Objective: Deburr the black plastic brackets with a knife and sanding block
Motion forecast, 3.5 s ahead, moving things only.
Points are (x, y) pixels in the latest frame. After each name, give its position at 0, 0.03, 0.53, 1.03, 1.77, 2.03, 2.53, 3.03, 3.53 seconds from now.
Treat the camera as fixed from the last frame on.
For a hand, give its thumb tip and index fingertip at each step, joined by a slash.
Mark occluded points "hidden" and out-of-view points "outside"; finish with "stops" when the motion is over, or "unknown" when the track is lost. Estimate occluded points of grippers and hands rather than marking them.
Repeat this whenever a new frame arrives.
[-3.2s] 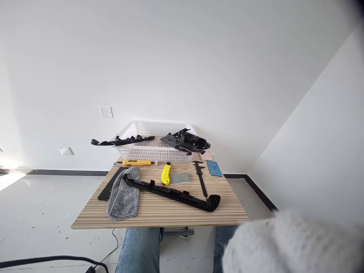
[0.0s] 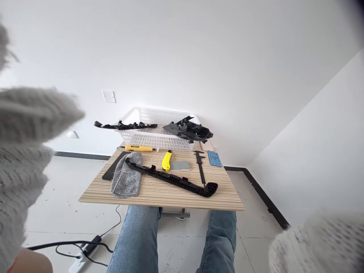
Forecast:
long black plastic bracket: (171, 179) (171, 179) (171, 179) (168, 178) (152, 169) (139, 170) (147, 164) (153, 164) (157, 166)
gray and white sanding block: (180, 165) (180, 165) (180, 165) (180, 165) (180, 165) (180, 165) (177, 169) (165, 193) (159, 190)

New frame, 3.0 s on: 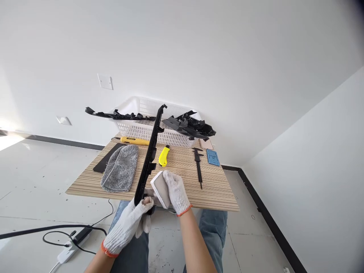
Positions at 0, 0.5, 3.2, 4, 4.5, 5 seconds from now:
long black plastic bracket: (150, 158) (154, 160) (145, 150) (145, 146) (141, 160) (144, 158)
gray and white sanding block: (162, 190) (155, 186) (116, 186) (114, 182) (123, 174) (119, 186)
left hand: (153, 198)/(150, 212) (155, 199)/(151, 209) (134, 196)/(139, 214) (135, 197)/(143, 210) (137, 197)/(144, 210) (136, 200)/(146, 210)
right hand: (162, 170)/(163, 184) (155, 169)/(163, 183) (115, 179)/(124, 173) (110, 180)/(119, 174) (116, 172)/(127, 166) (106, 191)/(121, 177)

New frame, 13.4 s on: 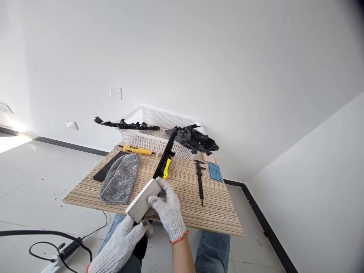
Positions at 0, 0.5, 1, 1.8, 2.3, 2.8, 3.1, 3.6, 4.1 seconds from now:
long black plastic bracket: (159, 171) (150, 176) (147, 173) (152, 175) stops
gray and white sanding block: (143, 200) (140, 200) (142, 195) (165, 181) (163, 180) (162, 180) (163, 180) (158, 183) (163, 178)
left hand: (150, 219)/(151, 227) (146, 211)/(142, 219) (149, 200)/(140, 212) (159, 198)/(152, 201) (159, 196)/(149, 203) stops
right hand: (149, 199)/(155, 181) (138, 206)/(149, 195) (142, 196)/(153, 191) (167, 180)/(172, 179) (167, 179)/(168, 179) (167, 178)/(167, 183) (168, 177)/(168, 182) (167, 179)/(168, 186) (167, 179)/(167, 186)

